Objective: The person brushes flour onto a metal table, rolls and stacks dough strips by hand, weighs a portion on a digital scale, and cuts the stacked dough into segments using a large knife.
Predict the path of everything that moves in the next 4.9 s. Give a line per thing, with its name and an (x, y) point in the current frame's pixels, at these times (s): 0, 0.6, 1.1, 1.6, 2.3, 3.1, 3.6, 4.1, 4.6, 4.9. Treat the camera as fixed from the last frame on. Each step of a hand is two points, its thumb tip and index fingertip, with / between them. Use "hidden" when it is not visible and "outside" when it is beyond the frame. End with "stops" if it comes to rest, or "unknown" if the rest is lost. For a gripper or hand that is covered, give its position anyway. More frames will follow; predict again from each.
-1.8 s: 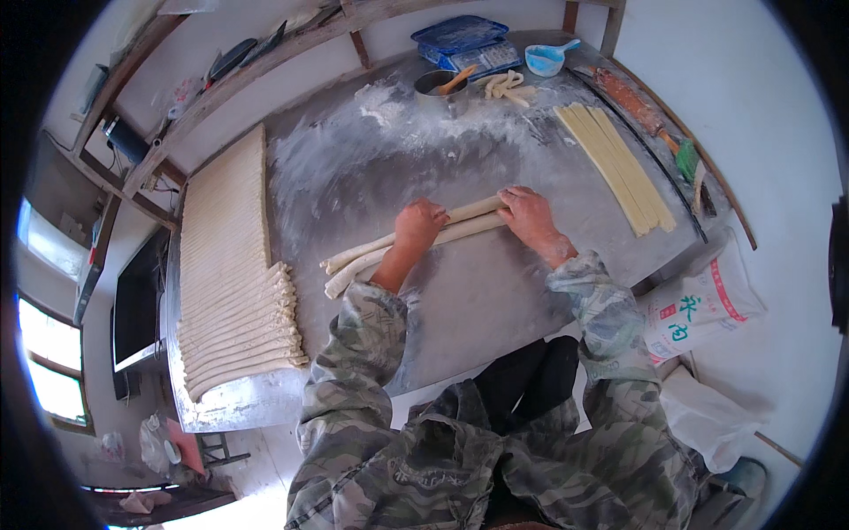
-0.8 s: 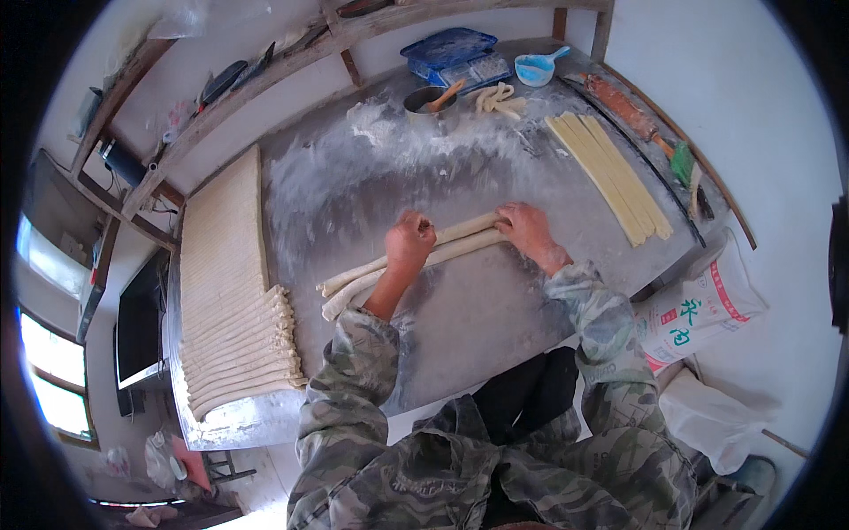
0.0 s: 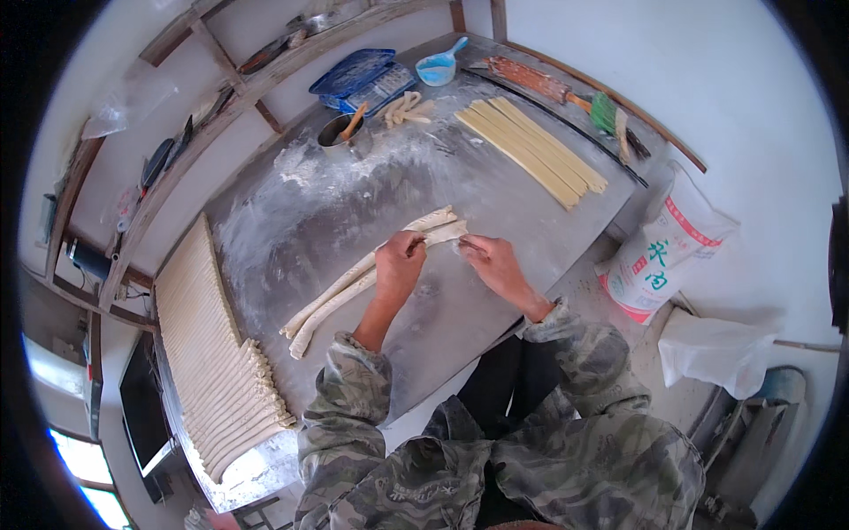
long dough strip: (519, 155) (519, 155) (519, 155) (519, 155) (519, 155) (519, 155) (519, 155) (517, 176) (526, 167) (532, 155)
left hand: (420, 240)/(419, 234) (418, 204)/(408, 194) (437, 238)/(427, 222) (419, 252)/(409, 235) (309, 343)/(296, 325) (375, 290)/(358, 269) (467, 130)/(453, 125) (470, 123)/(457, 116) (460, 119)/(455, 118) (452, 131)/(449, 123)
right hand: (468, 251)/(468, 243) (495, 271)/(493, 258) (447, 232)/(435, 212) (450, 230)/(440, 216) (456, 220)/(444, 205) (466, 213)/(452, 195) (549, 236)/(545, 221) (552, 239)/(548, 224) (549, 234)/(545, 223) (551, 230)/(548, 220)

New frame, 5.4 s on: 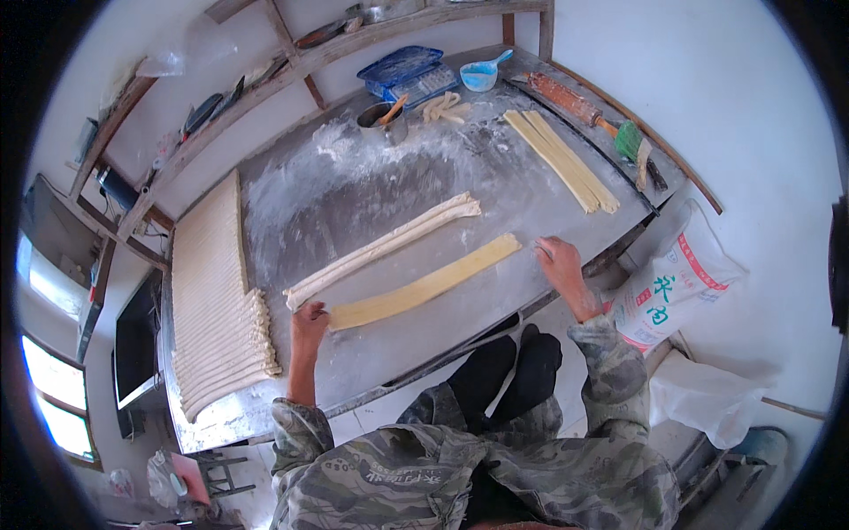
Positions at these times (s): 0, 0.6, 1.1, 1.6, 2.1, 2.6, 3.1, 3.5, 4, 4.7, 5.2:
long dough strip: (422, 290) (414, 292) (413, 292) (416, 291) (415, 293) (416, 294) (411, 297) (408, 299) (403, 305) (396, 310) (393, 312)
left hand: (330, 313)/(328, 301) (459, 286)/(451, 271) (473, 265)/(474, 257) (480, 271)/(476, 262) (469, 282)/(468, 275) (451, 291)/(450, 281) (430, 301)/(429, 292) (409, 311)/(407, 302) (383, 325)/(379, 315) (345, 342)/(342, 331) (327, 356)/(326, 343)
right hand: (540, 250)/(540, 243) (499, 249)/(498, 236) (495, 261)/(485, 246) (498, 264)/(495, 256) (488, 279)/(486, 258) (489, 282)/(486, 257) (478, 285)/(473, 263) (445, 301)/(439, 279) (418, 315)/(410, 295) (384, 334)/(375, 313) (357, 351)/(346, 328)

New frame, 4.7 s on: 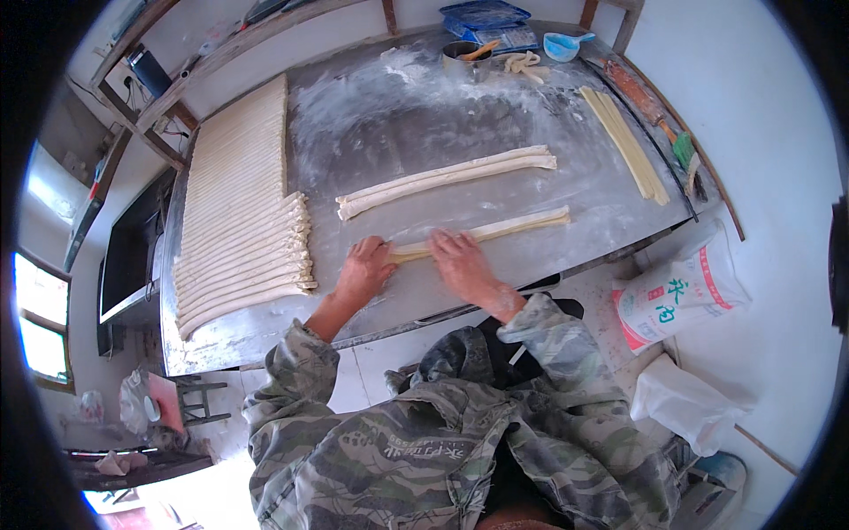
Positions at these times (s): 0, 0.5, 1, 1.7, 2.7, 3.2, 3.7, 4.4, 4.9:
long dough strip: (458, 240) (453, 242) (458, 240) (455, 231) (455, 223) (462, 189) (471, 179) (465, 182) (458, 173)
left hand: (393, 266)/(393, 253) (368, 279)/(370, 264) (379, 266)/(373, 258) (377, 260)/(372, 248) (363, 263)/(361, 253) (353, 224)/(345, 219) (419, 209)/(403, 182) (529, 178)/(515, 153) (461, 192)/(440, 172)
right hand: (438, 264)/(432, 240) (402, 278)/(396, 251) (530, 233)/(528, 219) (493, 228)/(488, 219) (447, 232)/(436, 214) (543, 182)/(543, 162) (548, 177)/(545, 157) (545, 174)/(541, 147) (536, 171)/(523, 143)

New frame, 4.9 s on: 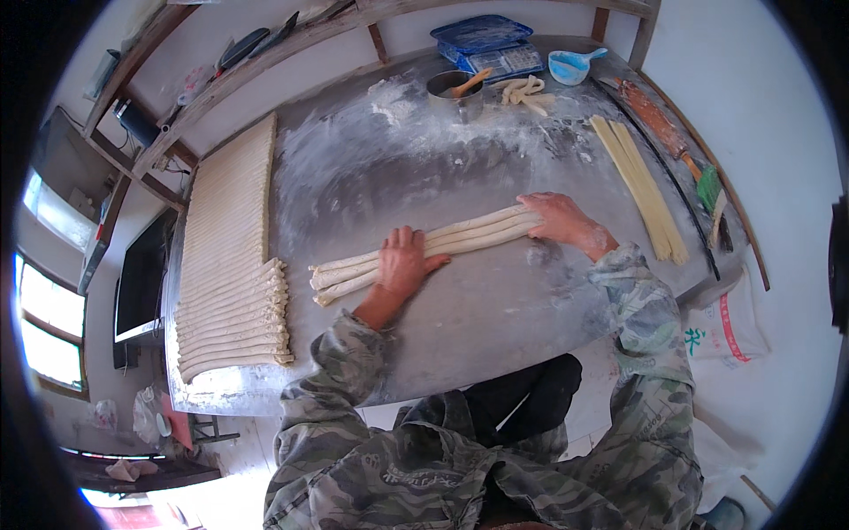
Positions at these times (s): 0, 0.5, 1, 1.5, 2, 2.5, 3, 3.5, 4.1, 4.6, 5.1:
long dough strip: (430, 253) (451, 243) (421, 260) stops
long dough strip: (634, 185) (634, 185) (634, 185) (634, 185) (636, 194) (642, 191) (670, 203) (448, 299) (434, 312) stops
left hand: (446, 258)/(423, 236) (368, 275)/(349, 251) (486, 168)/(477, 150) (593, 127)/(582, 114) (587, 125)/(576, 119) (593, 124)/(585, 121) (561, 155)/(559, 149) (342, 318)/(344, 314) (502, 301)/(498, 284) (511, 288)/(513, 280) (513, 301)/(512, 294)
right hand: (534, 230)/(520, 196) (545, 221)/(535, 186) (612, 251)/(615, 227) (626, 277)/(627, 261) (624, 275)/(625, 259) (625, 275)/(624, 261) (627, 269)/(628, 258) (611, 277)/(615, 264) (541, 273)/(540, 258) (540, 289)/(533, 274) (538, 307)/(533, 286)

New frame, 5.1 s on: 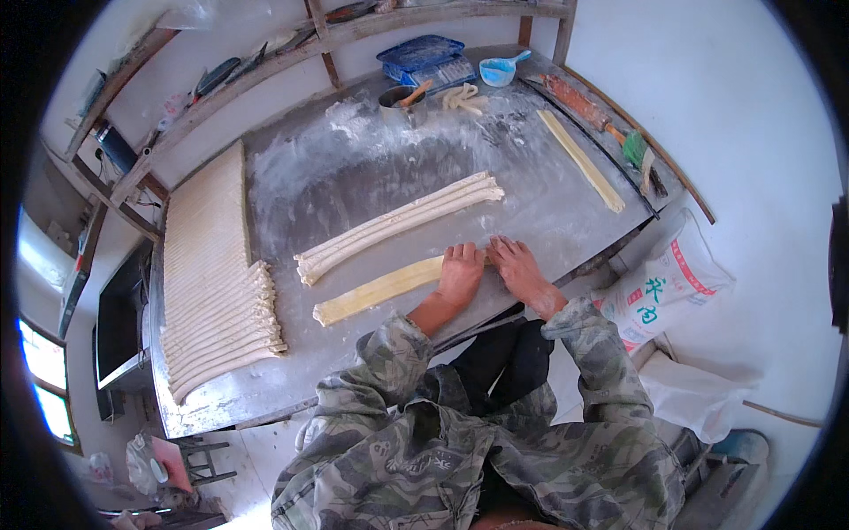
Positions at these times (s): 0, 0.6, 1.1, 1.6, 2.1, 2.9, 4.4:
long dough strip: (414, 276) (411, 280) (407, 282) (405, 285) (397, 286) (384, 292) (381, 274)
left hand: (476, 264)/(474, 258) (451, 275)/(450, 267) (437, 285)/(436, 275) (402, 296)/(400, 281) (381, 309)/(378, 294) (338, 325)/(336, 312) (323, 308)/(319, 298)
right hand: (498, 265)/(490, 247) (483, 269)/(479, 252) (461, 280)/(455, 258) (436, 289)/(432, 266) (398, 308)/(391, 283) (369, 323)/(359, 298) (458, 250)/(453, 234)

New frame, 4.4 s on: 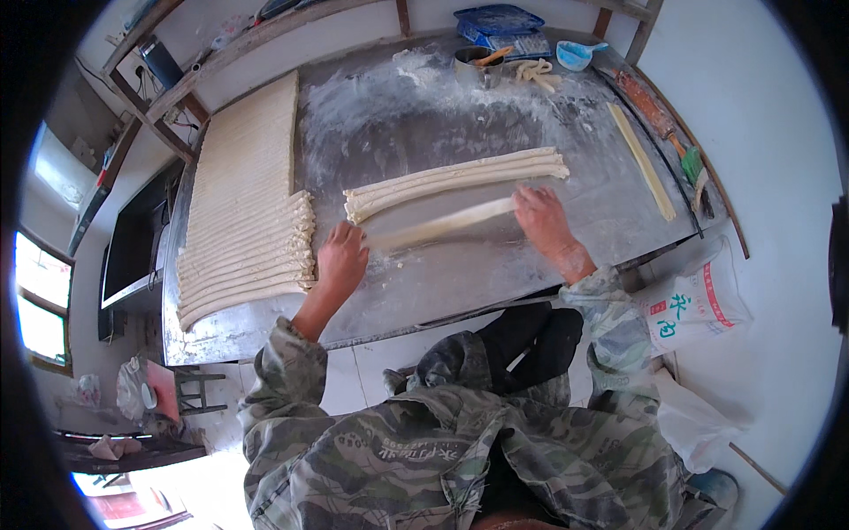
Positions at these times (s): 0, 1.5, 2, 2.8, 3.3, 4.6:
long dough strip: (444, 225) (467, 215) (463, 199) (466, 196) (460, 197) (465, 191)
left hand: (366, 251)/(365, 239) (401, 232)/(394, 225) (385, 221)/(376, 215) (502, 192)/(479, 160) (494, 194)/(474, 160) (553, 225)/(546, 199)
right hand: (516, 219)/(514, 202) (468, 220)/(457, 203) (548, 189)/(547, 167) (556, 189)/(561, 167) (539, 188)/(539, 150) (615, 213)/(632, 199)

